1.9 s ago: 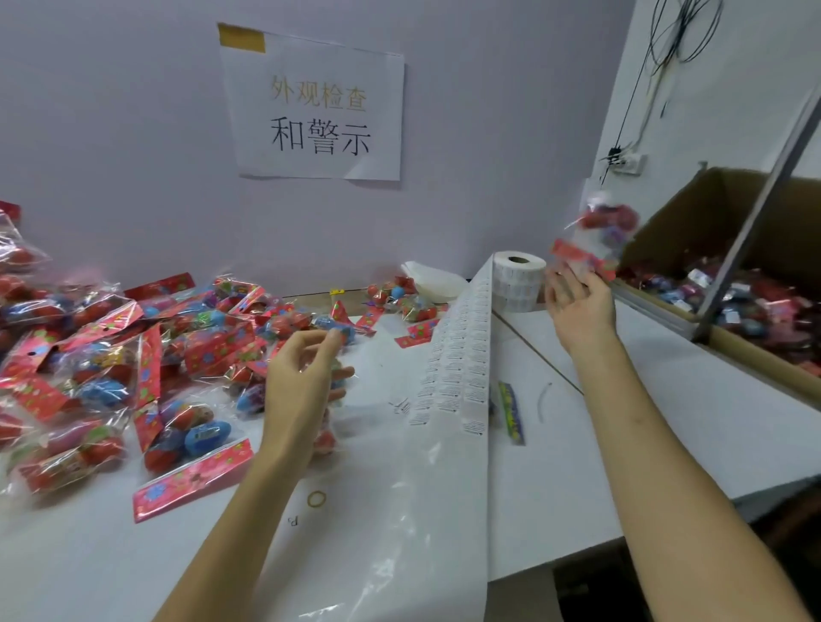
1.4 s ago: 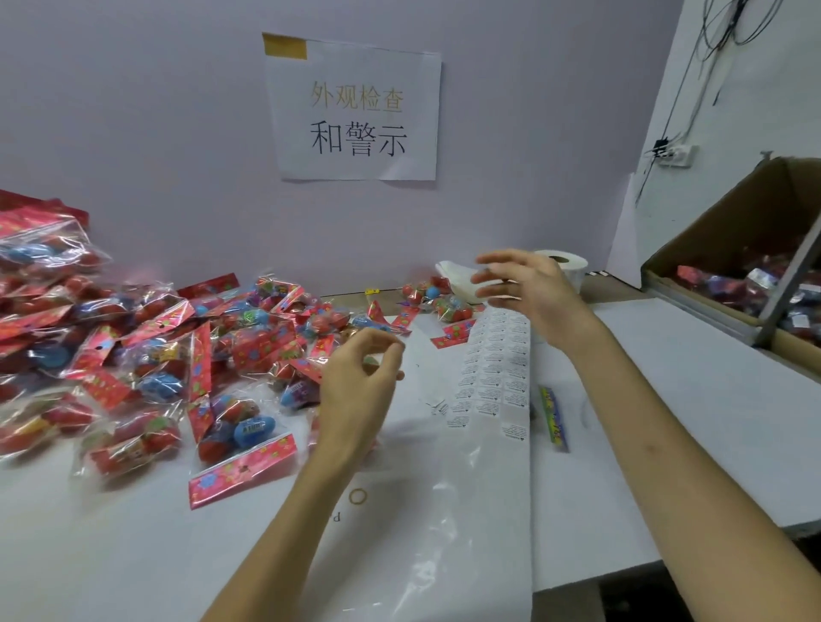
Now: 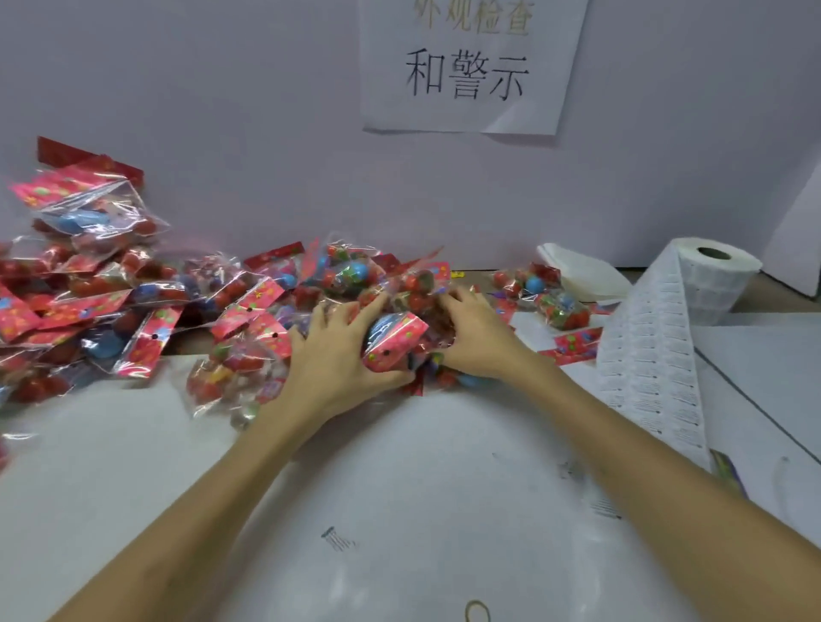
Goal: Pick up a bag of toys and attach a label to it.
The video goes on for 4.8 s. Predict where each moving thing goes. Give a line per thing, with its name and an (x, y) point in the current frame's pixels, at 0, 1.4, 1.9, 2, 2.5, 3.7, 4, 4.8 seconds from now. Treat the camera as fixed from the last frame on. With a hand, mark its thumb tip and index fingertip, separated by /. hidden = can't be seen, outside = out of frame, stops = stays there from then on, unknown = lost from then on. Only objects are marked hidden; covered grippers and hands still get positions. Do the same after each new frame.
clear bag of toy eggs with red header: hidden (475, 361) (505, 371) (511, 376) (492, 383) (476, 388) (481, 384) (482, 372)
left hand: (415, 372)/(384, 287) (474, 363)/(466, 346) (516, 358)/(501, 359) (512, 357)/(514, 362) (484, 369)/(501, 334) (460, 356)/(456, 359) (459, 341)/(461, 351) (471, 366)/(477, 376)
right hand: (419, 351)/(424, 296) (490, 355)/(491, 336) (517, 341)/(504, 340) (519, 347)/(505, 341) (498, 359)/(489, 357) (490, 363)/(486, 367) (494, 355)/(501, 374) (504, 344)/(499, 363)

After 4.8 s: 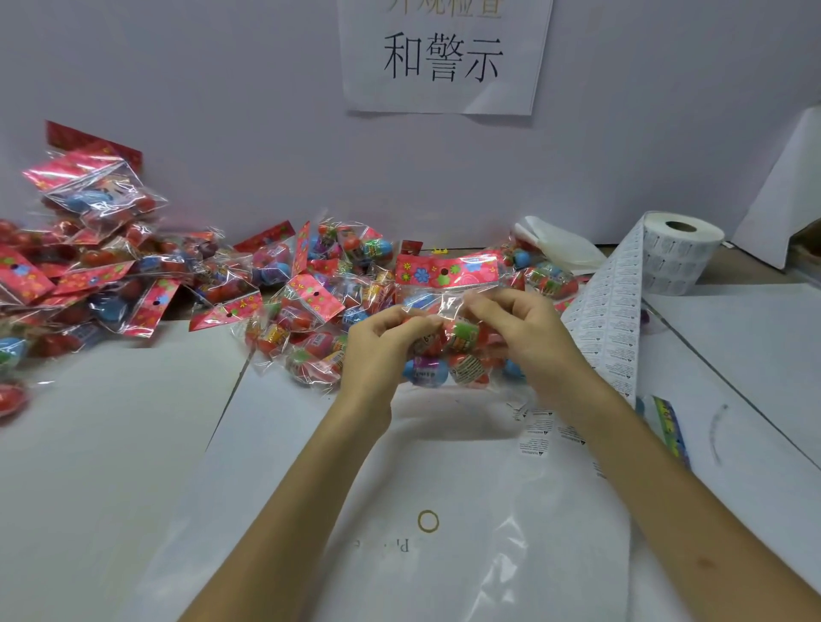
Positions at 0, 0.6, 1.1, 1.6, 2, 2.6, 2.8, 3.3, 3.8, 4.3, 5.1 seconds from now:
clear bag of toy eggs with red header: (446, 326) (409, 303) (401, 293) (409, 296) (467, 257) (501, 306) stops
clear bag of toy eggs with red header: hidden hidden hidden hidden (425, 331) (404, 297) (411, 311) (413, 336) stops
strip of white labels trailing from a roll: (604, 349) (604, 349) (604, 349) (604, 349) (604, 349) (604, 349) (597, 356) (558, 348) (565, 345) (548, 341) (556, 339)
left hand: (434, 318)/(438, 325) (386, 286)/(401, 291) (373, 284)/(393, 290) (371, 283)/(395, 295) (416, 280)/(418, 276) (395, 295)/(401, 296) (402, 310)/(369, 287) (513, 369)/(507, 362) (545, 413)/(553, 397) (512, 370)/(496, 352) (512, 363)/(509, 364)
right hand: (461, 297)/(456, 313) (464, 290)/(455, 314) (449, 321)/(451, 335) (457, 322)/(464, 340) (480, 289)/(485, 305) (585, 287)/(609, 244) (597, 303)/(658, 269) (540, 321)/(538, 322) (557, 362)/(533, 332) (540, 371)/(509, 348) (538, 363)/(508, 352)

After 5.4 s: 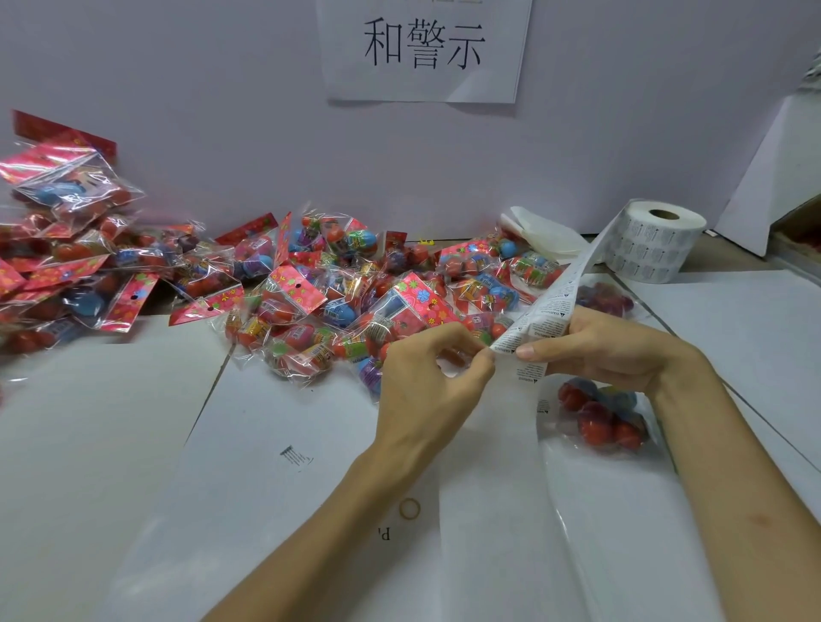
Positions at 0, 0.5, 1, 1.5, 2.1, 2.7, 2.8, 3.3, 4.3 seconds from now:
strip of white labels trailing from a roll: (538, 327) (540, 326) (533, 325) (536, 327) (517, 317) (513, 314) (514, 314) (519, 316) (594, 334)
small white printed label: hidden hidden hidden hidden hidden hidden hidden (479, 341) (443, 311)
left hand: (485, 352)/(491, 359) (490, 346)/(491, 351) (492, 358)/(482, 344) (491, 357)/(486, 352) (473, 343)/(467, 339) (466, 343)/(462, 342) (465, 338)/(460, 342) (462, 334)/(470, 338) (440, 325)/(426, 289)
right hand: (516, 356)/(489, 348) (515, 355)/(488, 346) (517, 357)/(488, 348) (515, 364)/(493, 351) (485, 341)/(473, 329) (485, 330)/(470, 326) (486, 330)/(469, 324) (493, 334)/(475, 327) (551, 240)/(552, 251)

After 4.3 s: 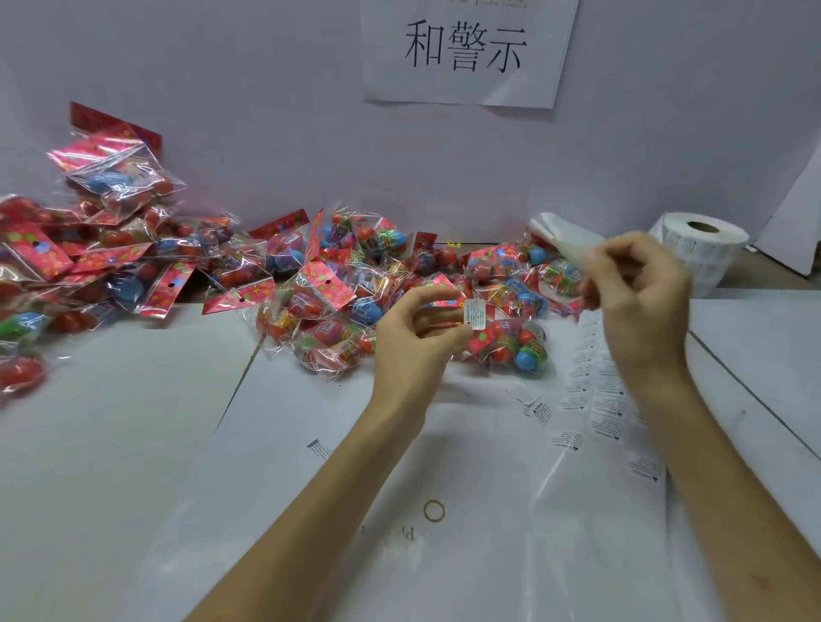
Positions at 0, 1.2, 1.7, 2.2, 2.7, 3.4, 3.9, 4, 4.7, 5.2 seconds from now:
clear bag of toy eggs with red header: (434, 308) (434, 308) (434, 308) (432, 321) (439, 304) (401, 272) (400, 272) (399, 272) (401, 276) (415, 281)
small white printed label: (475, 314) (475, 325) (480, 313) (494, 305) (513, 278) (459, 272) (456, 277) (456, 277) (457, 287) (460, 313)
left hand: (471, 328)/(459, 292) (479, 328)/(480, 323) (471, 322)/(474, 323) (418, 314)/(413, 274) (432, 302)/(399, 268) (405, 275)/(405, 271) (408, 274)/(406, 268) (406, 273)/(405, 268) (416, 283)/(405, 275) (411, 270)/(421, 277)
right hand: (591, 248)/(591, 260) (488, 326)/(474, 322) (487, 313)/(491, 307) (495, 302)/(497, 306) (523, 285)/(521, 281) (496, 295)/(461, 283) (489, 300)/(459, 284) (487, 301)/(460, 283) (478, 325)/(466, 287) (474, 295)/(461, 291)

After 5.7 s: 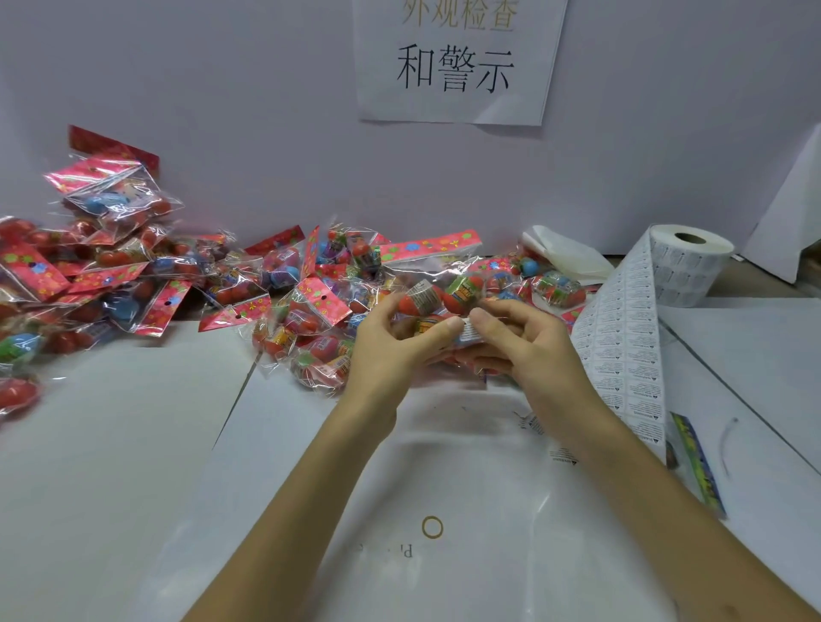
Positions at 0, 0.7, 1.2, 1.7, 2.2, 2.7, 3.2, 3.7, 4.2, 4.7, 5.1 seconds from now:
clear bag of toy eggs with red header: (434, 295) (439, 300) (430, 292) (436, 294) (430, 293) (435, 295) (439, 292) (435, 293) (435, 294) (465, 316) (489, 326)
small white printed label: (468, 331) (473, 322) (464, 319) (467, 325) (457, 328) (462, 324) (466, 322) (462, 328) (459, 330) (481, 370) (481, 389)
left hand: (462, 325)/(442, 304) (469, 344)/(432, 297) (457, 319)/(426, 295) (458, 317)/(428, 285) (445, 318)/(424, 290) (452, 312)/(432, 286) (460, 325)/(433, 287) (455, 322)/(431, 288) (452, 323)/(433, 290) (478, 358)/(459, 325) (472, 340)/(478, 342)
right hand: (473, 313)/(470, 308) (483, 308)/(470, 313) (465, 319)/(464, 302) (474, 313)/(465, 311) (454, 339)/(453, 307) (472, 316)/(461, 306) (480, 316)/(467, 305) (475, 320)/(463, 304) (467, 322)/(455, 313) (485, 308)/(479, 303) (509, 327)/(499, 325)

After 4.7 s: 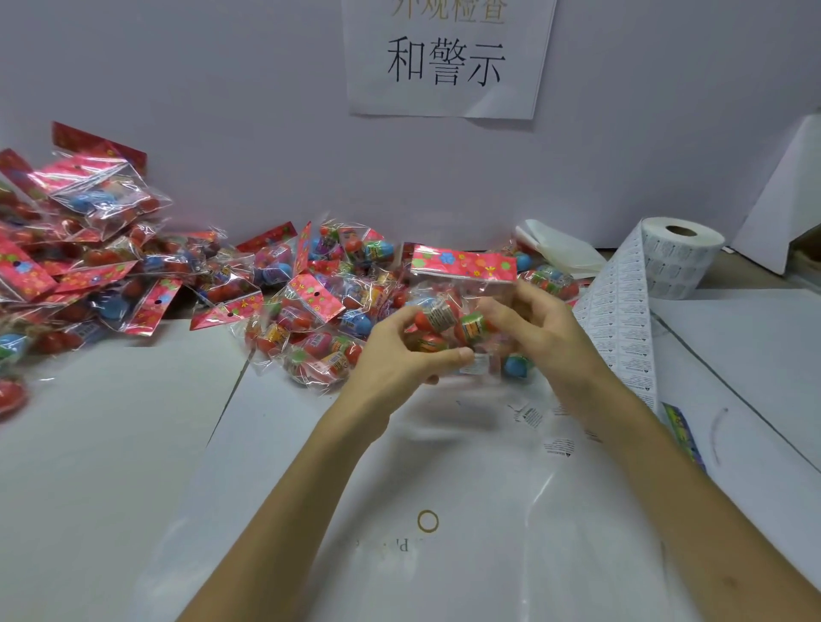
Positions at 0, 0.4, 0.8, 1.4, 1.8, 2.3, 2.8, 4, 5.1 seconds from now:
clear bag of toy eggs with red header: (458, 310) (482, 320) (505, 349) (705, 200) hidden hidden hidden hidden hidden
clear bag of toy eggs with red header: (509, 359) (509, 359) (509, 359) (509, 359) (509, 359) (475, 337) (492, 310) (446, 340) (465, 335)
small white printed label: (475, 364) (475, 383) (458, 403) (674, 156) hidden hidden hidden hidden hidden
left hand: (471, 352)/(453, 319) (466, 335)/(472, 336) (482, 343)/(462, 326) (441, 316)/(438, 309) (422, 317)/(428, 310) (425, 324)/(431, 314) (449, 305)/(434, 302) (433, 331)/(432, 341) (449, 315)/(448, 326)
right hand: (479, 302)/(473, 297) (503, 321)/(492, 319) (510, 330)/(498, 318) (708, 221)/(716, 214) (676, 230)/(679, 219) (489, 361)/(479, 318) (518, 300)/(499, 294) (455, 333)/(448, 329) (464, 325)/(466, 328)

